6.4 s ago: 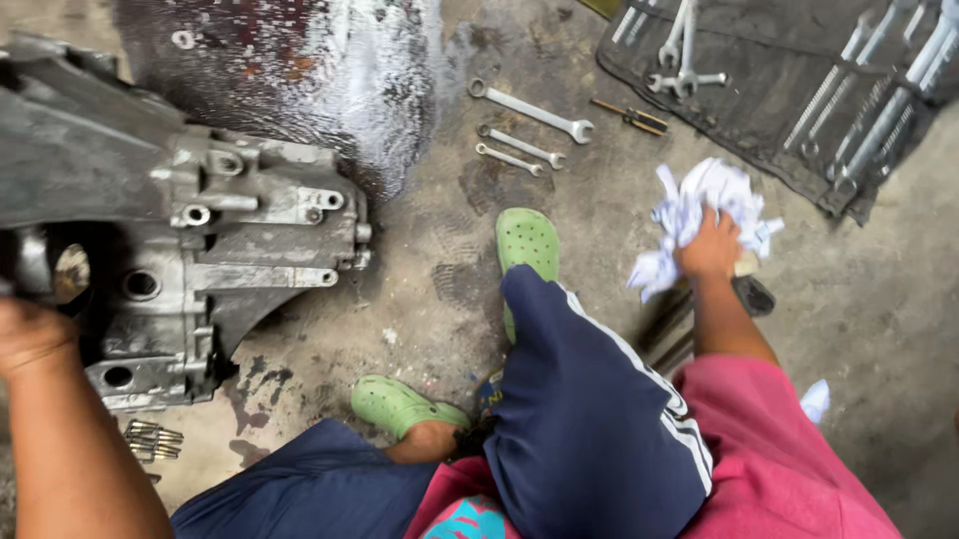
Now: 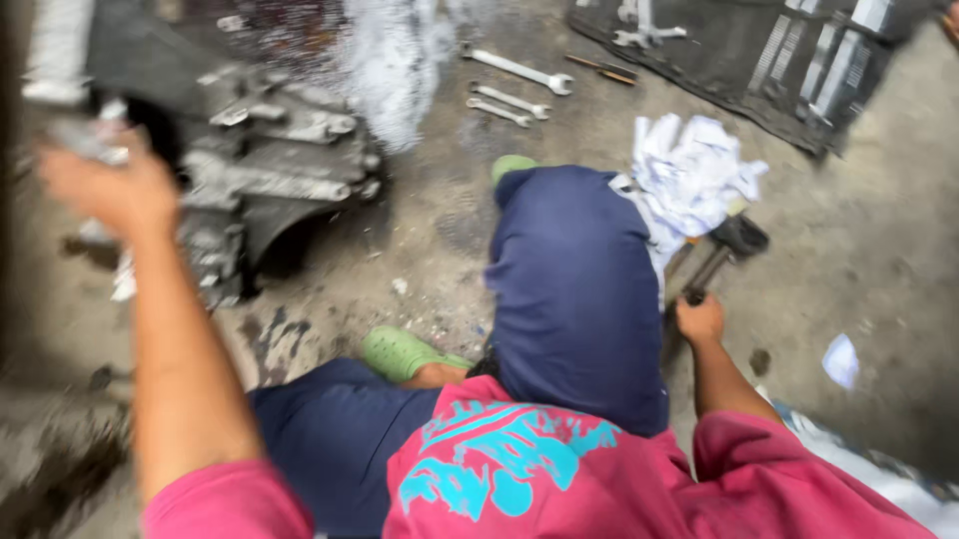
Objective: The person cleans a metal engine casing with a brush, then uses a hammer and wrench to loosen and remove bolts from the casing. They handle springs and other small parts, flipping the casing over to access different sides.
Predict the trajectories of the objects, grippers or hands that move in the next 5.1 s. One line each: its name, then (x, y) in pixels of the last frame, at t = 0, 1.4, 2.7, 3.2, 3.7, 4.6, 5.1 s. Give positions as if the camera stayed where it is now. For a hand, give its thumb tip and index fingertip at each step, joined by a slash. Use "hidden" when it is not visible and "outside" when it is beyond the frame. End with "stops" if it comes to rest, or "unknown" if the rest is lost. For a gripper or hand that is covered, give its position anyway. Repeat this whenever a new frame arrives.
grey metal engine casing: (202, 135) (209, 177) (237, 188) (238, 212) (207, 200) (187, 198) (195, 197)
black rubber mallet: (716, 260) hidden (728, 261) (836, 203) (723, 164) (412, 59) (560, 21)
left hand: (121, 122)/(27, 143) (184, 249)/(120, 265) (267, 280)/(249, 317) (245, 274)/(221, 305) (239, 280)/(233, 304) (230, 299)/(215, 308) (227, 311)/(222, 316)

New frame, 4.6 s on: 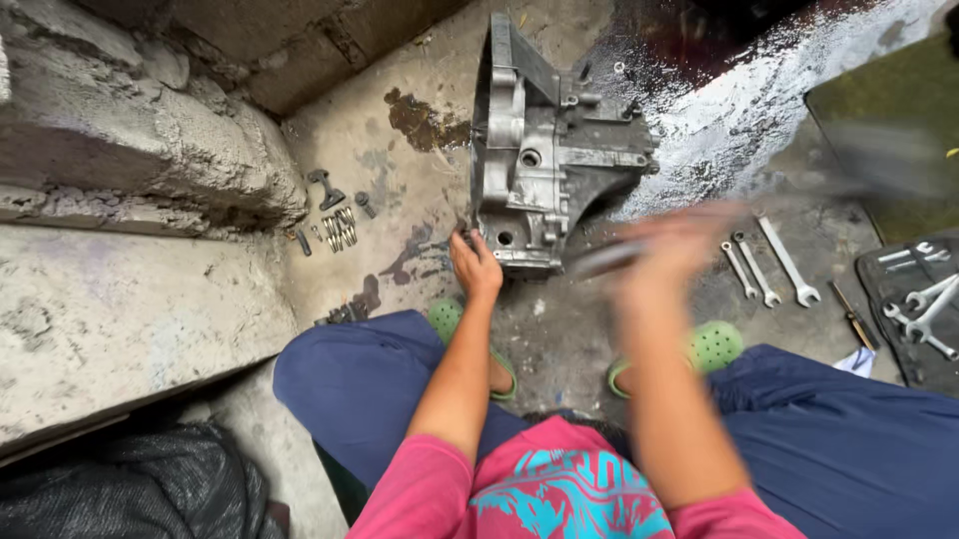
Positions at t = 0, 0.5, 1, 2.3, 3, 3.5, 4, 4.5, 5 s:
grey metal engine casing: (547, 157) (548, 159) (531, 158) (517, 156) (510, 165) (505, 200) stops
black rubber mallet: (764, 207) (892, 276) (818, 256) (876, 232) (862, 256) (627, 296) (627, 289) (598, 296) (688, 293)
left hand: (476, 223)/(458, 219) (466, 227)/(451, 226) (461, 234)/(461, 235) (448, 232)/(451, 235) (443, 227)/(446, 229) (389, 284)/(395, 275) (351, 266)/(377, 240) (307, 297)/(337, 265) (296, 315)/(315, 284)
right hand: (709, 212)/(695, 225) (885, 242)/(835, 268) (788, 247)/(776, 270) (857, 214)/(837, 234) (845, 244)/(813, 265) (626, 301)/(615, 323) (623, 309)/(612, 324) (589, 307)/(593, 326) (668, 266)/(666, 291)

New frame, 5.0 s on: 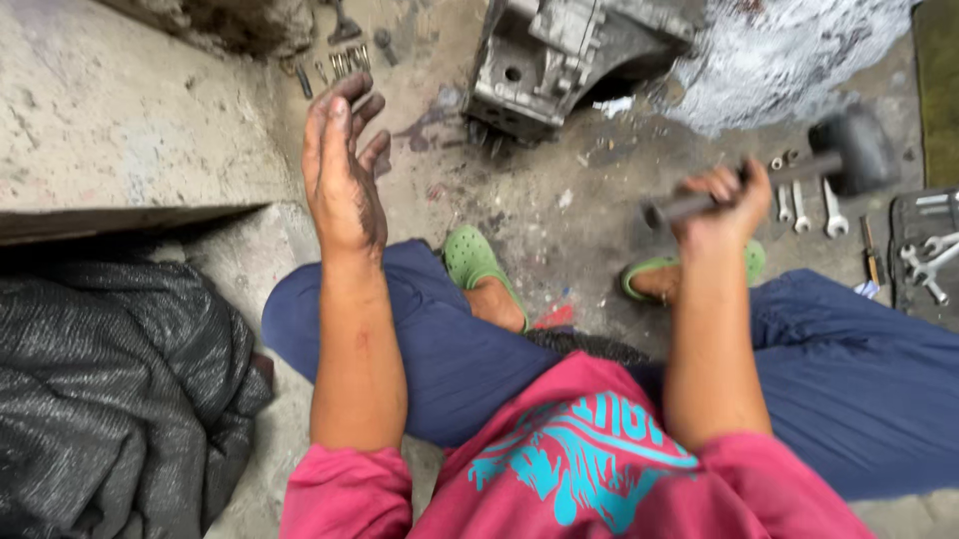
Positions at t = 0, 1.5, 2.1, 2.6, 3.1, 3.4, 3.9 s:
grey metal engine casing: (569, 52) (569, 52) outside outside (596, 29) (596, 38) (590, 41)
black rubber mallet: (787, 174) (724, 192) (698, 187) stops
left hand: (339, 105)/(357, 78) (523, 204)/(502, 180) outside outside outside (496, 106)/(464, 118) (513, 156)/(541, 162)
right hand: (742, 155)/(731, 183) (674, 189)/(704, 213) outside outside (642, 119)/(660, 121) (629, 129)/(656, 132) outside

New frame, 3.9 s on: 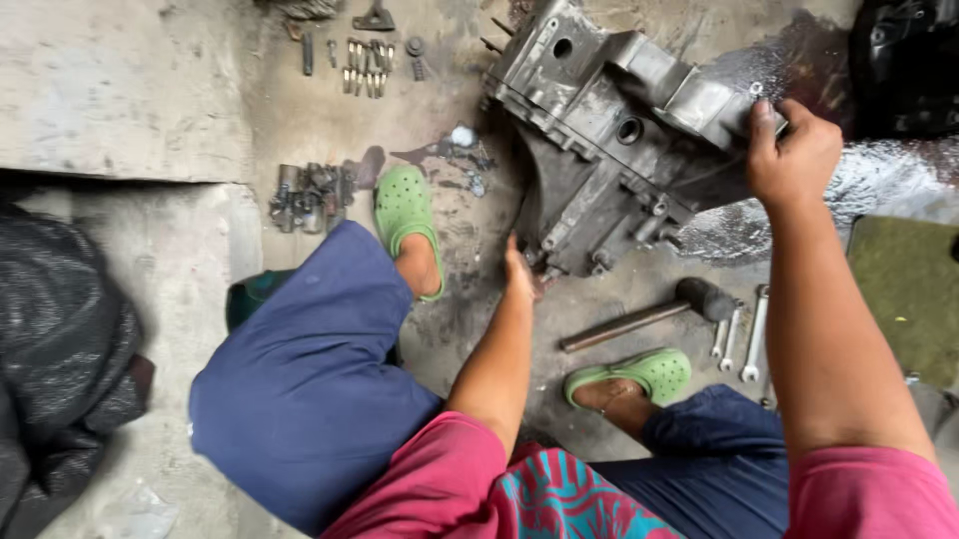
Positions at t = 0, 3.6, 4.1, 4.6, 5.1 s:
grey metal engine casing: (626, 147) (604, 95) (614, 104) (599, 115) (601, 114)
left hand: (510, 217)/(530, 226) outside (625, 11)/outside (596, 40)/outside (584, 69)/outside
right hand: (768, 109)/(779, 117) (512, 206)/(502, 216) (693, 205)/(694, 205) (676, 182)/(697, 171) (666, 195)/(687, 179)

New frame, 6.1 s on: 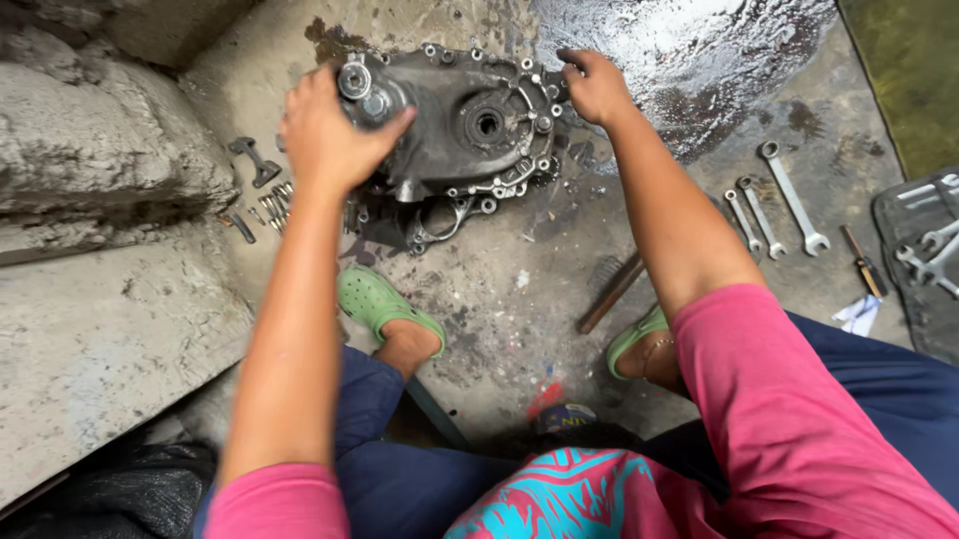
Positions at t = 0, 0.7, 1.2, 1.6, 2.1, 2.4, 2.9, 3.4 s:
grey metal engine casing: (442, 135) (440, 147) (476, 216) (494, 225) (483, 243) (492, 241) (497, 202) (501, 205)
left hand: (407, 124)/(327, 70) (428, 128)/(347, 82) (471, 241)/(441, 173) (469, 244)/(442, 178) (470, 217)/(426, 160) (468, 193)/(419, 171) (456, 149)/(405, 143) (450, 158)/(407, 144)
right hand: (560, 60)/(553, 41) (548, 79)/(548, 78) (595, 244)/(591, 238) (678, 219)/(654, 220) (601, 254)/(619, 256) (603, 250)/(589, 261) (630, 214)/(639, 214) (813, 257)/(837, 257)

